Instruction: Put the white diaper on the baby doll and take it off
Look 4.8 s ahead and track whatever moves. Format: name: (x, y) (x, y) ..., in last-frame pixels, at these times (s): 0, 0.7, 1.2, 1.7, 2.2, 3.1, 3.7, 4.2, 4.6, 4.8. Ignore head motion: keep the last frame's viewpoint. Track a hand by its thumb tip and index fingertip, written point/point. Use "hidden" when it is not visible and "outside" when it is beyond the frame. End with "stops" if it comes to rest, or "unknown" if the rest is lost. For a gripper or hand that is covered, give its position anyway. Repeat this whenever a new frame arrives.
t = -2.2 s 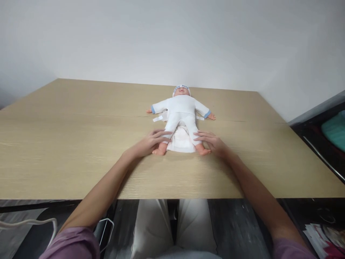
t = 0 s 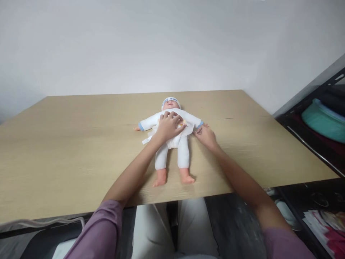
left hand: (185, 126)/(182, 122) (187, 129)/(181, 121) (185, 131)/(181, 121) (156, 127)/(154, 125) (147, 129)/(143, 137) (161, 124)/(159, 124) (170, 154)/(167, 157) (170, 145)/(165, 149) stops
right hand: (193, 132)/(198, 133) (189, 137)/(196, 138) (181, 122)/(186, 128) (180, 131)/(175, 126) (162, 130)/(162, 128) (167, 123)/(164, 117) (178, 156)/(176, 157) (175, 148)/(176, 147) (174, 151)/(174, 146) (173, 151)/(173, 146)

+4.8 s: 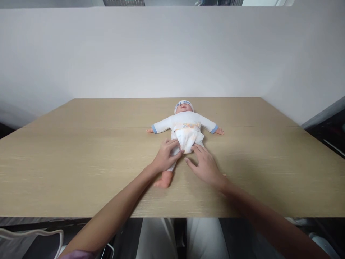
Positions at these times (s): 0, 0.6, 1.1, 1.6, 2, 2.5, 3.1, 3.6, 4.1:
baby doll in white outfit: (187, 129) (187, 129) (187, 129) (187, 129) (187, 129) (187, 129) (186, 130) outside outside
white diaper: (187, 137) (187, 139) (186, 138) (188, 139) (188, 139) (188, 139) (188, 140) outside outside
left hand: (184, 150)/(181, 153) (184, 148)/(174, 143) (183, 144)/(180, 149) (181, 144)/(181, 145) (181, 143)/(179, 143) (168, 132)/(164, 127) (170, 127)/(166, 123) (175, 251)/(160, 236) outside
right hand: (187, 157)/(188, 152) (193, 149)/(199, 144) (191, 150)/(194, 152) (195, 146)/(197, 147) (199, 144)/(199, 148) (208, 132)/(210, 125) (203, 127)/(204, 124) (231, 191)/(223, 176) outside

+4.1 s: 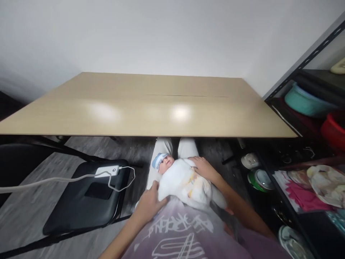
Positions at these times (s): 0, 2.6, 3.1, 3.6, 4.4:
baby doll in white outfit: (189, 185) (179, 179) (178, 186) (179, 187) (178, 194)
white diaper: (198, 191) hidden (188, 149) stops
left hand: (166, 197)/(161, 193) (203, 185)/(204, 173) (203, 202)/(205, 190) (201, 206)/(204, 194) (157, 199)/(153, 186)

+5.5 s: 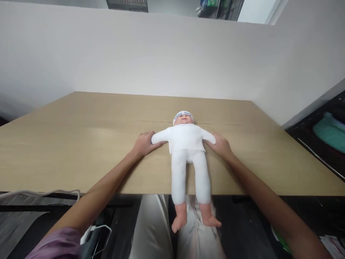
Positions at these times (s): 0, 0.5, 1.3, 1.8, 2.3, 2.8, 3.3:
baby doll in white outfit: (187, 148) (183, 124) (183, 117) stops
white diaper: (197, 236) (197, 236) (197, 236) (202, 237) outside (196, 221) (191, 211)
left hand: (164, 142)/(156, 139) (165, 121)/(158, 118) (164, 144)/(161, 135) (193, 242)/(190, 237) outside/(206, 247) (191, 231)/(188, 210) (189, 223)/(186, 211)
right hand: (205, 140)/(208, 139) (197, 120)/(202, 120) (208, 146)/(210, 136) (211, 227)/(211, 223) outside/(214, 246) (195, 225)/(195, 213) (206, 200)/(205, 192)

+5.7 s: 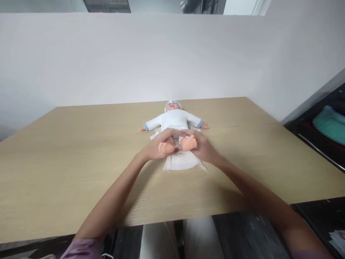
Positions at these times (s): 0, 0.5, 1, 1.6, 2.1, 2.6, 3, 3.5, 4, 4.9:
baby doll in white outfit: (175, 125) (175, 127) (176, 140) stops
white diaper: (182, 157) (180, 154) (180, 154) (181, 154) (175, 129) (176, 145) (176, 145) (178, 148) (178, 149) (175, 149)
left hand: (179, 149)/(184, 137) (160, 165)/(171, 154) (160, 161)/(172, 155) (176, 167)/(174, 156) (166, 117)/(165, 121) unknown
right hand: (188, 144)/(182, 130) (199, 151)/(191, 152) (201, 150)/(191, 154) (193, 164)/(190, 156) (184, 117)/(185, 122) (185, 130)/(185, 134) (200, 141)/(204, 142) (200, 146)/(205, 144) (198, 133)/(202, 140) (163, 139)/(163, 138)

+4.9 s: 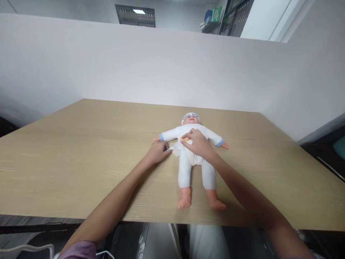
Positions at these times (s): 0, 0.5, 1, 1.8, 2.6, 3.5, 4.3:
left hand: (173, 150)/(166, 150) (184, 134)/(179, 141) (185, 137)/(181, 138) (197, 163)/(187, 163) (193, 161)/(189, 163) (191, 157)/(183, 152) (192, 153)/(188, 158)
right hand: (183, 140)/(182, 139) (182, 142)/(181, 135) (188, 138)/(183, 131) (201, 163)/(203, 165) (198, 166)/(198, 163) (199, 165)/(200, 161) (203, 158)/(207, 154)

